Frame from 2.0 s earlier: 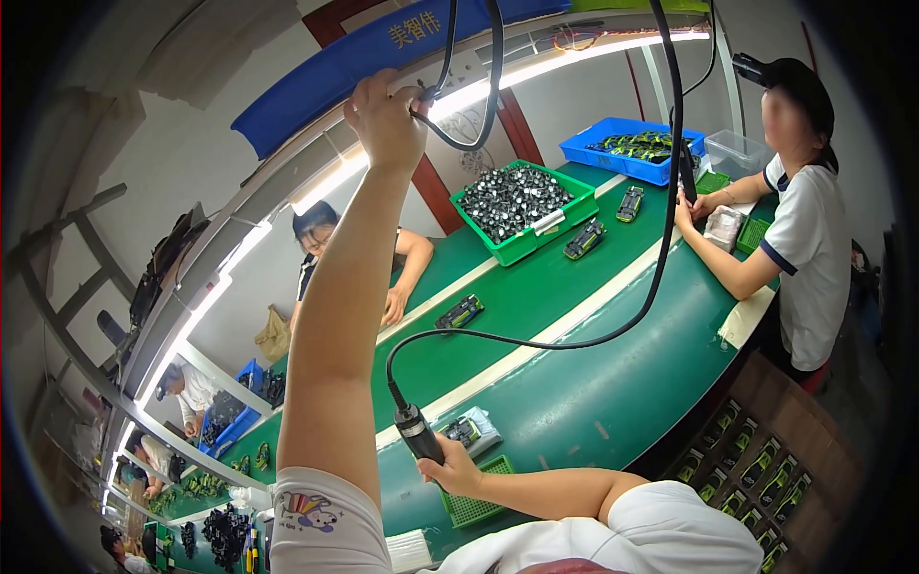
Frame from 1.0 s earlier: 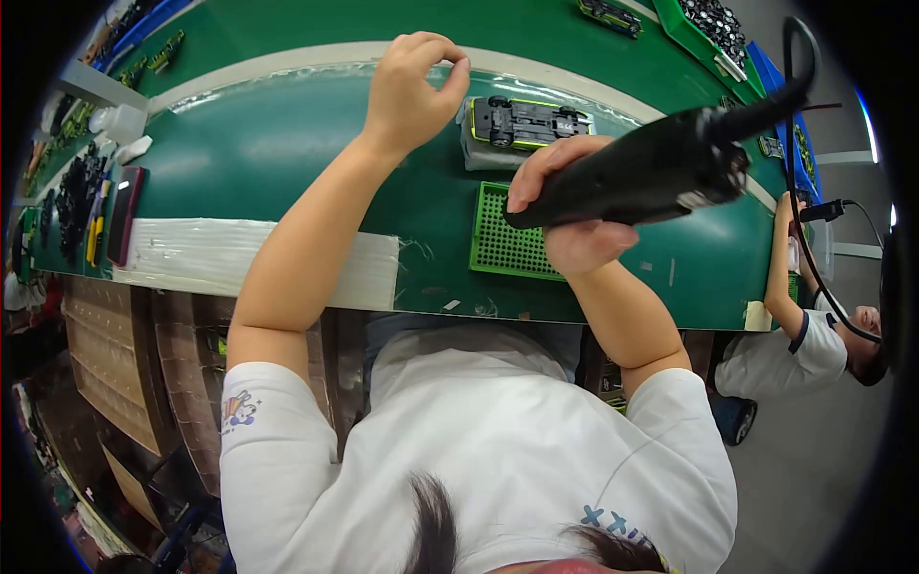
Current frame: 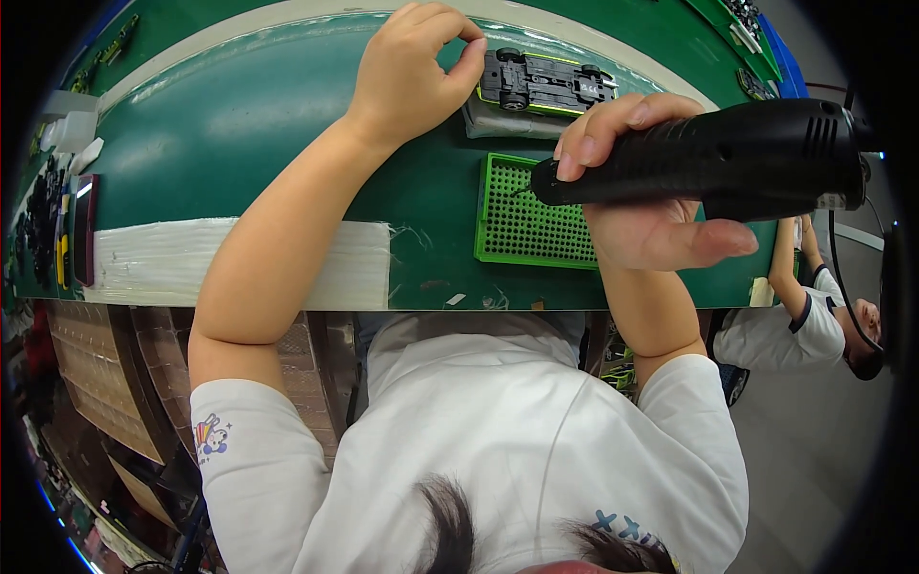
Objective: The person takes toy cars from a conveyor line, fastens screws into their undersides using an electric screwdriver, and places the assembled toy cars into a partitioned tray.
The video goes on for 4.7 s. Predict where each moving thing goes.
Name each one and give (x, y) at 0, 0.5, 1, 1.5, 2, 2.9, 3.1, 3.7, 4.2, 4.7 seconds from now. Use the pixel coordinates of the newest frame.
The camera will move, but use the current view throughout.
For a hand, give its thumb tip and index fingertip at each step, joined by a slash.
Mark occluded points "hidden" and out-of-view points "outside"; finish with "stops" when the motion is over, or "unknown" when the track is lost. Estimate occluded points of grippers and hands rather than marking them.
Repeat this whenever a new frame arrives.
black electric screwdriver: (704, 162) (771, 145) (746, 112) (735, 111) (763, 113) (740, 77) (751, 78) (731, 71) (741, 142) (664, 154)
green and black toy car: (546, 83) (546, 83) (546, 83) (546, 83) (546, 83) (541, 98) (543, 99) (535, 100) (558, 94) (557, 88)
left hand: (473, 46)/(468, 42) (533, 138)/(541, 109) (546, 163)/(548, 135) (544, 161)/(530, 150) (531, 147)/(538, 86) (523, 164)/(545, 100) (526, 158)/(547, 101) (498, 134)/(533, 98) (520, 122)/(556, 97) (530, 121)/(557, 97)
right hand: (757, 292)/(635, 114) (853, 316)/(793, 93) (848, 258)/(754, 58) (843, 305)/(737, 49) (850, 301)/(780, 72) (792, 154)/(770, 93) (817, 190)/(719, 42) (817, 213)/(705, 42) (848, 328)/(794, 91) (758, 324)/(605, 112)

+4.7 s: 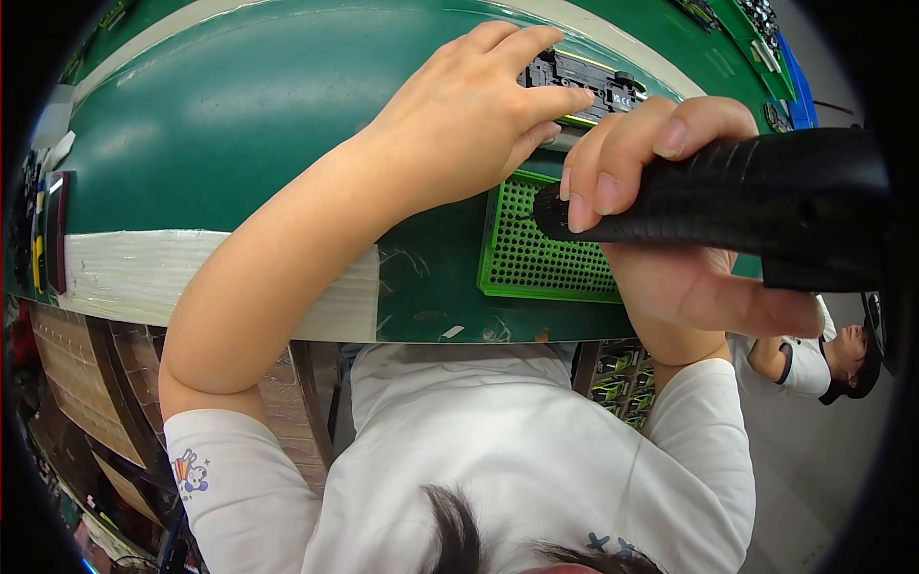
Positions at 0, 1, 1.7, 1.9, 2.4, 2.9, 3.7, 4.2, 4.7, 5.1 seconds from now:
black electric screwdriver: (725, 198) (745, 182) (745, 44) (746, 42) (718, 13) outside hidden (863, 170) (834, 119) (830, 112)
green and black toy car: (577, 89) (565, 86) (567, 87) (567, 87) (562, 92) (568, 98) (556, 94) outside (272, 94) outside
left hand: (547, 125)/(580, 100) (523, 131)/(506, 23) (533, 119)/(528, 90) (534, 111)/(526, 95) (518, 132)/(499, 39) (520, 135)/(508, 50) (522, 129)/(503, 51) unknown
right hand: (784, 386)/(673, 139) (827, 359)/(737, 114) unknown

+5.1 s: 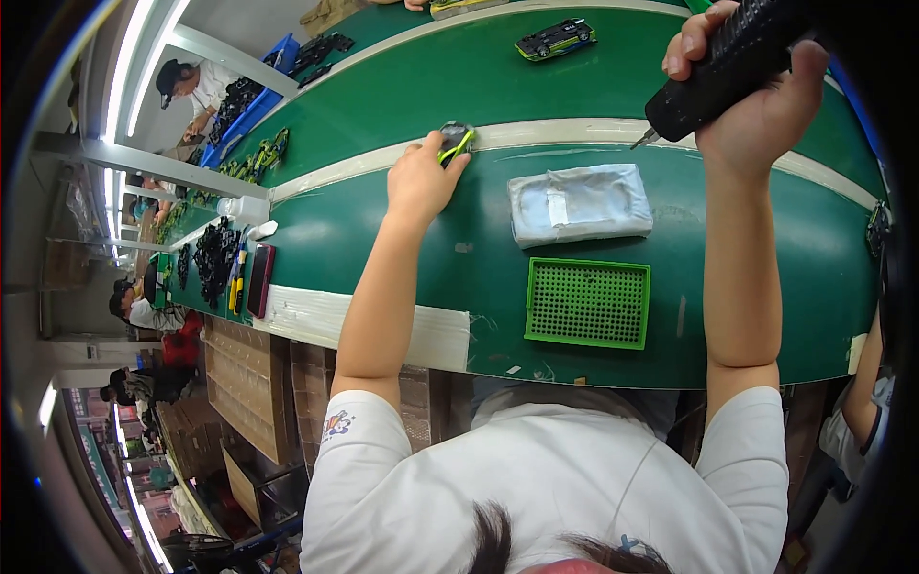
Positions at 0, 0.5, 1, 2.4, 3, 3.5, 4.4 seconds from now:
black electric screwdriver: (722, 69) hidden hidden (745, 77) (701, 210) (607, 257) (594, 261)
green and black toy car: (451, 143) (304, 418) hidden hidden hidden hidden hidden
green and black toy car: (556, 39) (556, 39) (556, 39) (573, 169) (568, 192) stops
left hand: (452, 165)/(428, 148) (312, 411)/(285, 417) (339, 330)/(331, 329) (557, 201)/(554, 160) (576, 218)/(572, 183) (579, 207)/(578, 181) (584, 209)/(582, 184)

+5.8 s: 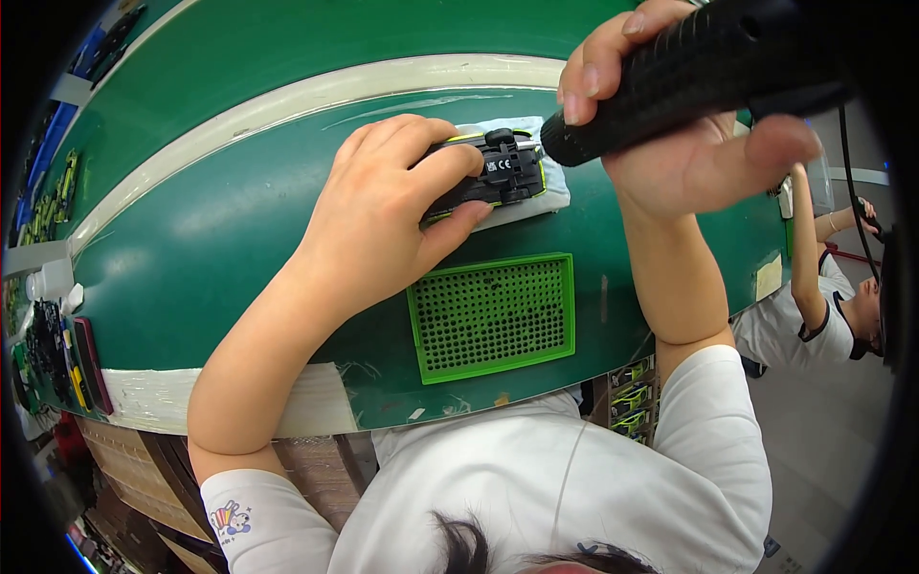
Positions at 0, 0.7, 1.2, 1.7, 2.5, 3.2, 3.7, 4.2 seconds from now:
black electric screwdriver: (689, 79) (710, 118) (525, 311) (521, 296) (566, 271) (471, 88) (461, 103) (441, 103)
green and black toy car: (477, 172) (464, 178) (468, 174) (468, 170) (418, 186) stops
left hand: (461, 206)/(465, 167) (477, 191)/(470, 155) (474, 186)/(482, 152) (470, 189)/(482, 158) (325, 164)/(333, 122) (408, 224)/(385, 186) (409, 218)/(384, 216) (407, 218)/(376, 217)
right hand: (829, 159)/(596, 42) (829, 243)/(678, 61) (691, 497)/(413, 295) (676, 457)/(411, 276) (737, 441)/(445, 239) (852, 355)/(302, 30) (840, 366)/(284, 53) (837, 364)/(265, 67)

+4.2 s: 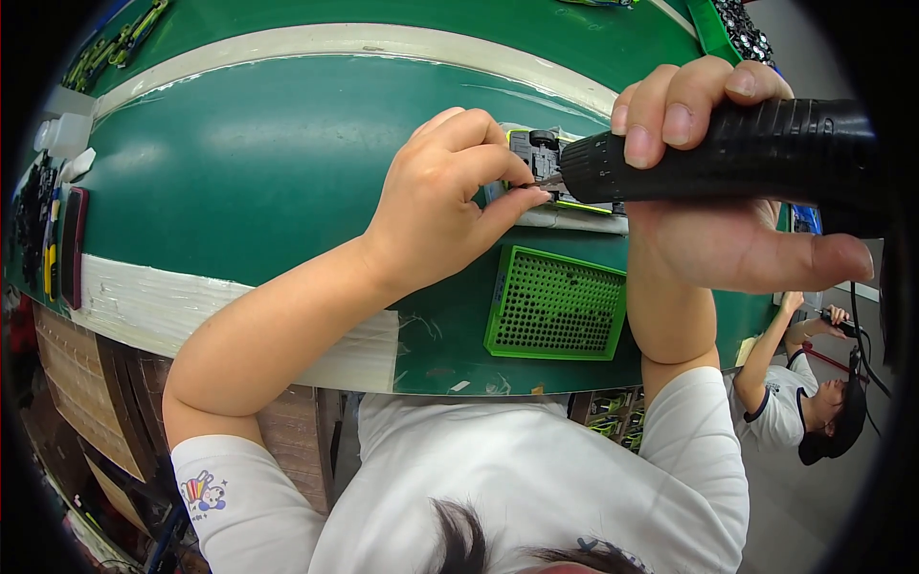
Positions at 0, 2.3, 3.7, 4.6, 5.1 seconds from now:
black electric screwdriver: (721, 154) (796, 174) (824, 202) (844, 207) (806, 174)
green and black toy car: (560, 172) (242, 177) hidden hidden hidden
green and black toy car: hidden hidden outside outside (655, 191)
left hand: (530, 197)/(508, 185) (267, 190)/(226, 167) (222, 418)/(214, 433) outside (554, 203)/(578, 159)
right hand: (836, 355)/(745, 103) (855, 219)/(835, 143) unknown

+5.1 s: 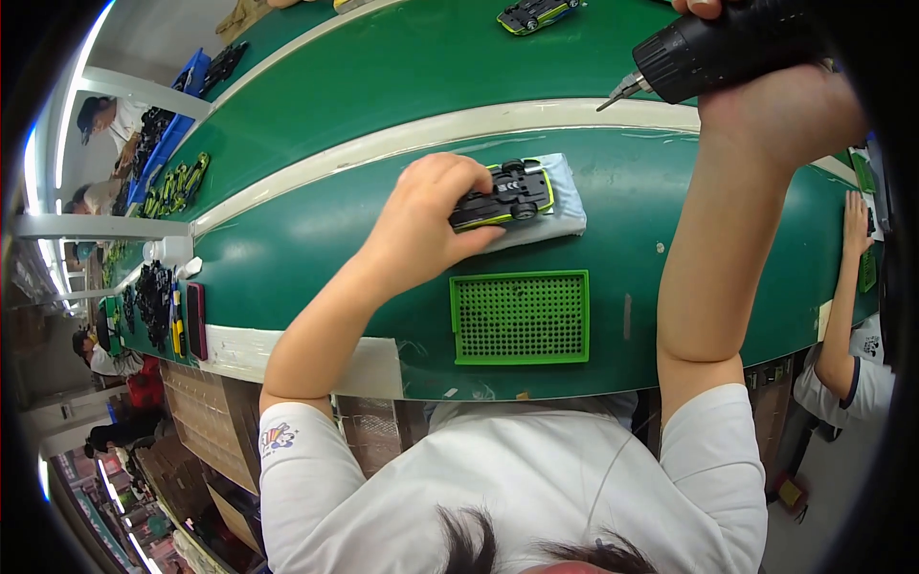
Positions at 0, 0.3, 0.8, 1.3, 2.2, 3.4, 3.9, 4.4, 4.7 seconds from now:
black electric screwdriver: (725, 43) (722, 59) (565, 285) (499, 322) (500, 317) (605, 129) (613, 145) (591, 218) (593, 216)
left hand: (487, 231)/(482, 189) (494, 234)/(487, 194) (513, 224)/(504, 188) (517, 218)/(508, 188) (518, 220)/(508, 190) (505, 227)/(497, 195) (503, 230)/(492, 197) (514, 257)/(503, 240) (514, 253)/(498, 246)

